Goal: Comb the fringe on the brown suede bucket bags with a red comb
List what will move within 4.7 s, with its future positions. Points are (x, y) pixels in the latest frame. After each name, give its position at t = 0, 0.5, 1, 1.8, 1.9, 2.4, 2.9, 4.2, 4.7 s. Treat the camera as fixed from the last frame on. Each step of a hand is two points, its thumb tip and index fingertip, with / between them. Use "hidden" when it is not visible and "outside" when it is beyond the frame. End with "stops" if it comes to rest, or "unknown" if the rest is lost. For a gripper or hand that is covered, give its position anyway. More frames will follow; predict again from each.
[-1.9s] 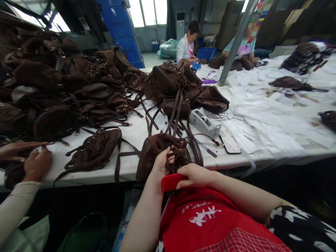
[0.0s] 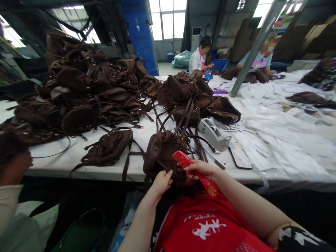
red comb: (192, 170) (187, 166) (189, 175) (203, 172) (202, 171) (205, 174) (195, 176) (194, 151) (188, 161)
brown suede fringed bucket bag: (165, 155) (167, 160) (172, 154) (173, 153) (173, 153) (171, 154) (169, 154) (173, 154) (172, 152)
left hand: (174, 169)/(173, 177) (173, 172)/(176, 182) (178, 153)/(186, 161) (184, 158)/(189, 165) (184, 159)/(188, 167) (182, 159)/(185, 165) (182, 159)/(180, 165) (184, 158)/(192, 158) (178, 155)/(187, 157)
right hand: (185, 170)/(179, 165) (181, 167)/(173, 169) (184, 174)/(176, 173) (197, 167)/(192, 168) (195, 165)/(192, 166) (198, 167)/(195, 168) (190, 175)/(186, 173) (194, 153)/(195, 156) (188, 166)/(192, 166)

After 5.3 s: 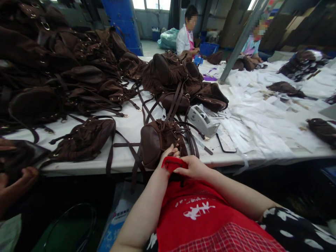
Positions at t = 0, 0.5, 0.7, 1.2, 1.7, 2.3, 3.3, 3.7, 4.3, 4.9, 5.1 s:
red comb: (176, 164) (183, 139) (175, 144) (173, 167) (174, 141) (170, 167) (178, 151) (181, 170) (169, 151) (171, 164) (173, 174)
right hand: (175, 171)/(177, 169) (182, 147)/(185, 150) (177, 146)/(182, 148) (174, 174)/(179, 169) (174, 149)/(179, 149) (170, 178)/(178, 170) (171, 145)/(165, 156) (173, 166)/(166, 173) (171, 155)/(178, 150) (172, 171)/(179, 163) (173, 180)/(180, 170)

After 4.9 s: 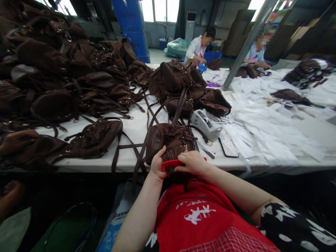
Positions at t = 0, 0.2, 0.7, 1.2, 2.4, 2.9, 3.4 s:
red comb: (173, 165) (175, 174) (174, 177) (176, 147) (173, 156) (173, 182) (170, 206)
left hand: (168, 147)/(182, 147) (169, 147)/(181, 147) (172, 149)/(177, 148) (170, 148)/(179, 146) (167, 147)/(178, 145) (167, 148)/(175, 147) (177, 153)/(178, 148)
right hand: (174, 172)/(181, 164) (175, 180)/(181, 171) (175, 187)/(180, 181) (177, 151)/(183, 149) (173, 161)/(179, 158) (177, 191)/(182, 183) (174, 211)/(176, 202)

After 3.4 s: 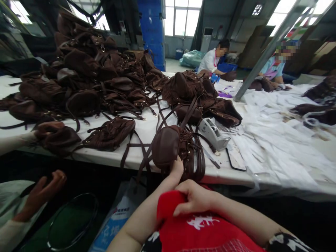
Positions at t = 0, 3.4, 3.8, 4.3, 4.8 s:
red comb: (171, 204) (200, 173) (204, 156) (202, 160) (201, 160)
brown suede fringed bucket bag: (173, 149) (208, 85) stops
brown suede fringed bucket bag: (110, 134) (118, 134) (172, 155) (175, 160) (176, 158)
left hand: (182, 156)/(183, 152) (128, 136)/(127, 132) (192, 170)/(192, 165) (161, 149)/(159, 152) (170, 150)/(160, 154)
right hand: (175, 210)/(177, 203) (198, 174)/(195, 174) (200, 154)/(199, 157) (199, 147)/(194, 149) (197, 149)/(193, 149)

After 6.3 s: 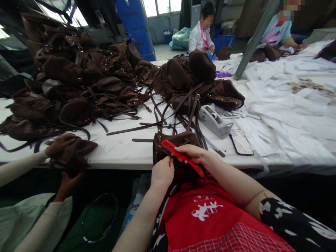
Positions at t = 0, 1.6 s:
red comb: (181, 156) (182, 169)
brown suede fringed bucket bag: (177, 154) (162, 159)
right hand: (175, 150)/(172, 155) (180, 168)/(178, 171)

